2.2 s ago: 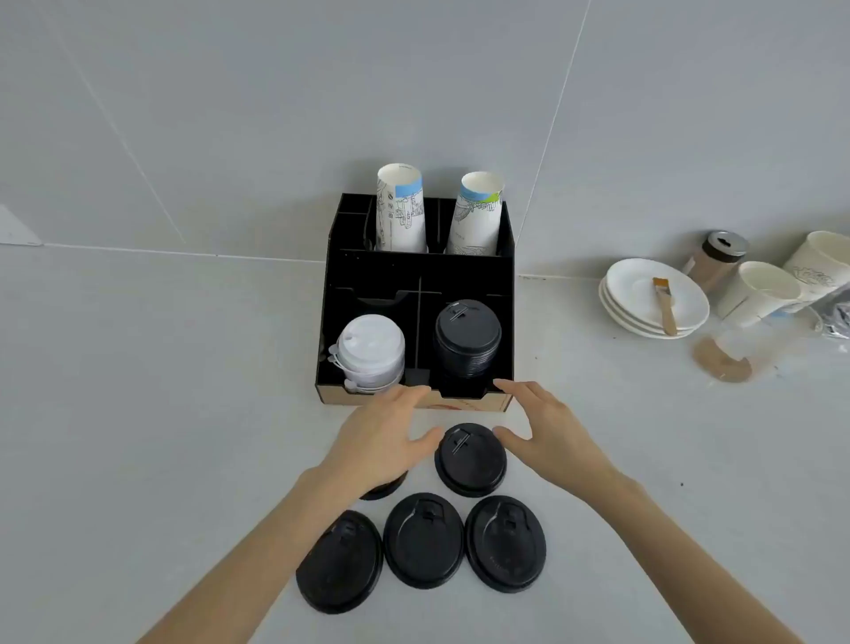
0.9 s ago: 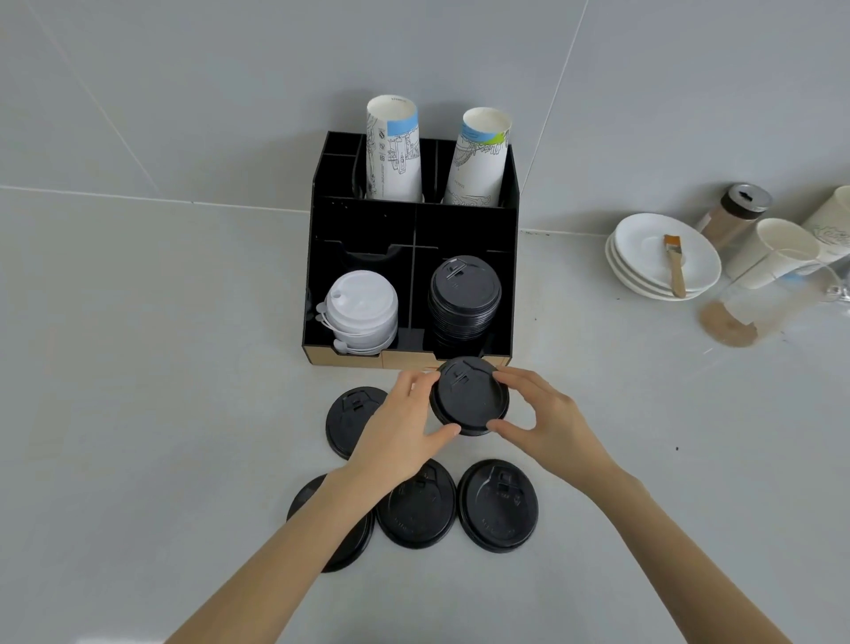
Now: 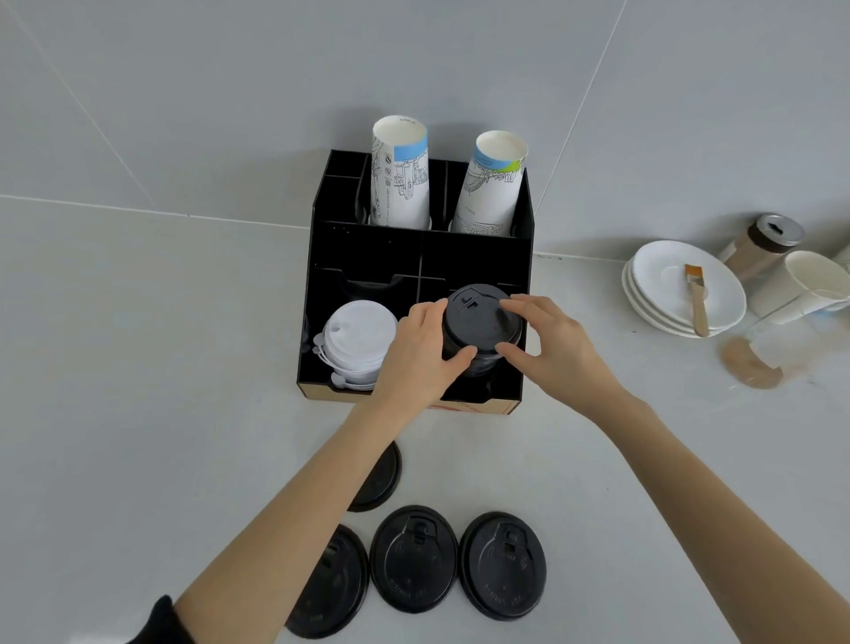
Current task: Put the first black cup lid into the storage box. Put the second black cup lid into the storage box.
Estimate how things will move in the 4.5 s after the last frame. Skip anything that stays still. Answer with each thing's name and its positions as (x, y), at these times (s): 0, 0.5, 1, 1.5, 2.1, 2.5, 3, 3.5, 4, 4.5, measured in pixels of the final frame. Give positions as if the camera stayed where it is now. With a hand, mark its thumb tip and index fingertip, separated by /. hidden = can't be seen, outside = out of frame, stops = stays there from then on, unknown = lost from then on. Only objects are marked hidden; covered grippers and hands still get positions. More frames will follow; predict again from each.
black cup lid: (371, 475) (371, 475) (371, 475) (371, 475) (371, 475) (360, 469) (377, 452) (439, 397) (474, 321) (474, 317)
left hand: (473, 345)/(449, 293) (466, 341)/(444, 293) (459, 341)/(442, 296) (403, 372)/(394, 334) (325, 471)/(317, 428) (342, 491)/(333, 441) (367, 475)/(346, 419) (437, 418)/(408, 356) (469, 345)/(437, 300) (468, 340)/(441, 301)
right hand: (500, 343)/(499, 299) (490, 341)/(495, 299) (487, 345)/(493, 306) (454, 374)/(458, 329) (382, 483)/(388, 430) (385, 487)/(390, 429) (400, 476)/(411, 416) (461, 425)/(470, 366) (495, 348)/(498, 297) (490, 340)/(494, 293)

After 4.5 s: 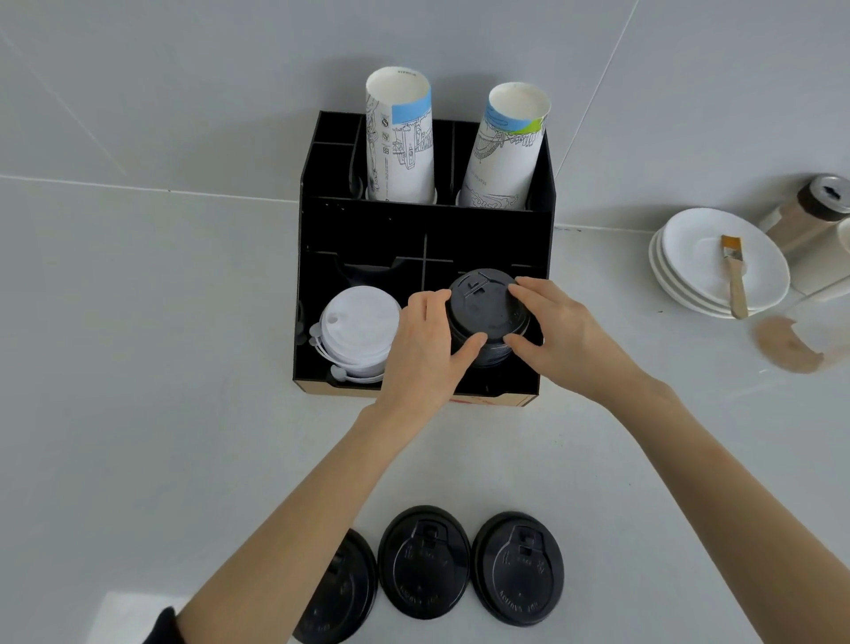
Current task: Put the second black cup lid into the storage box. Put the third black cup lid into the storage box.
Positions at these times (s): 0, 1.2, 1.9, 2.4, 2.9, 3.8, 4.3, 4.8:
black cup lid: (517, 568) (517, 568) (519, 554) (511, 458) (500, 354) (488, 304) stops
left hand: (481, 331)/(449, 286) (501, 544)/(498, 460) (500, 582)/(501, 498) (504, 493)/(482, 411) (502, 391)/(455, 326) (495, 334)/(447, 292) (466, 352)/(428, 303) (421, 498)/(408, 434)
right hand: (505, 331)/(509, 277) (532, 552)/(546, 473) (524, 598)/(548, 517) (525, 501)/(546, 431) (524, 391)/(535, 323) (506, 333)/(512, 277) (514, 342)/(523, 281) (484, 492)/(496, 421)

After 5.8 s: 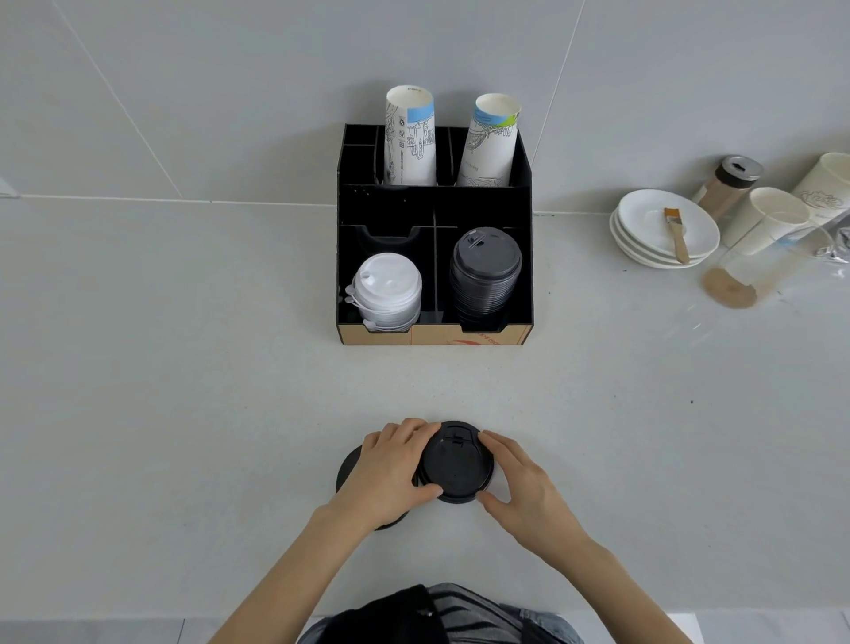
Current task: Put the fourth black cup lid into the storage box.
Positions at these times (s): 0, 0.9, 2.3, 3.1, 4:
black cup lid: (457, 461) (483, 370) (489, 249) stops
left hand: (446, 478)/(444, 413) (478, 389)/(457, 336) (493, 271)/(461, 247) (476, 282)/(459, 244) (387, 413)/(374, 369)
right hand: (476, 481)/(477, 423) (497, 393)/(500, 341) (513, 259)/(497, 221) (494, 273)/(492, 222) (439, 396)/(444, 338)

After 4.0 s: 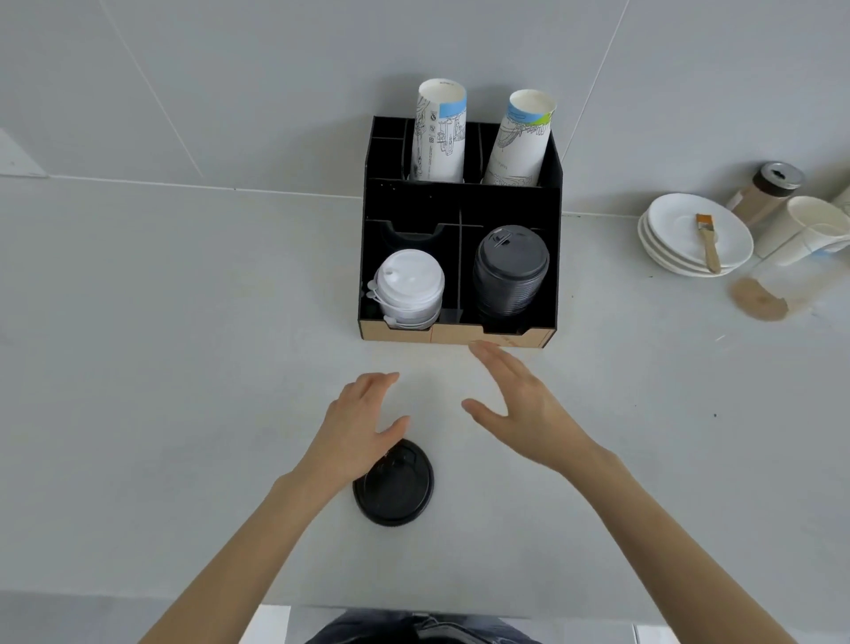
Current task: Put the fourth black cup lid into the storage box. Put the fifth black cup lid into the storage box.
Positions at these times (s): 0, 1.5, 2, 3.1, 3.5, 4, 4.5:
black cup lid: (393, 482) (397, 479) (430, 460) (517, 332) (525, 285) (520, 247) (514, 252)
left hand: (407, 411)/(396, 366) (391, 503)/(376, 428) (423, 486)/(403, 421) (519, 362)/(487, 306) (521, 309)/(494, 258) (522, 270)/(485, 238) (516, 273)/(484, 238)
right hand: (462, 398)/(469, 340) (419, 494)/(426, 443) (454, 461)/(451, 427) (545, 324)/(539, 293) (556, 270)/(545, 245) (541, 234)/(533, 212) (526, 251)/(527, 224)

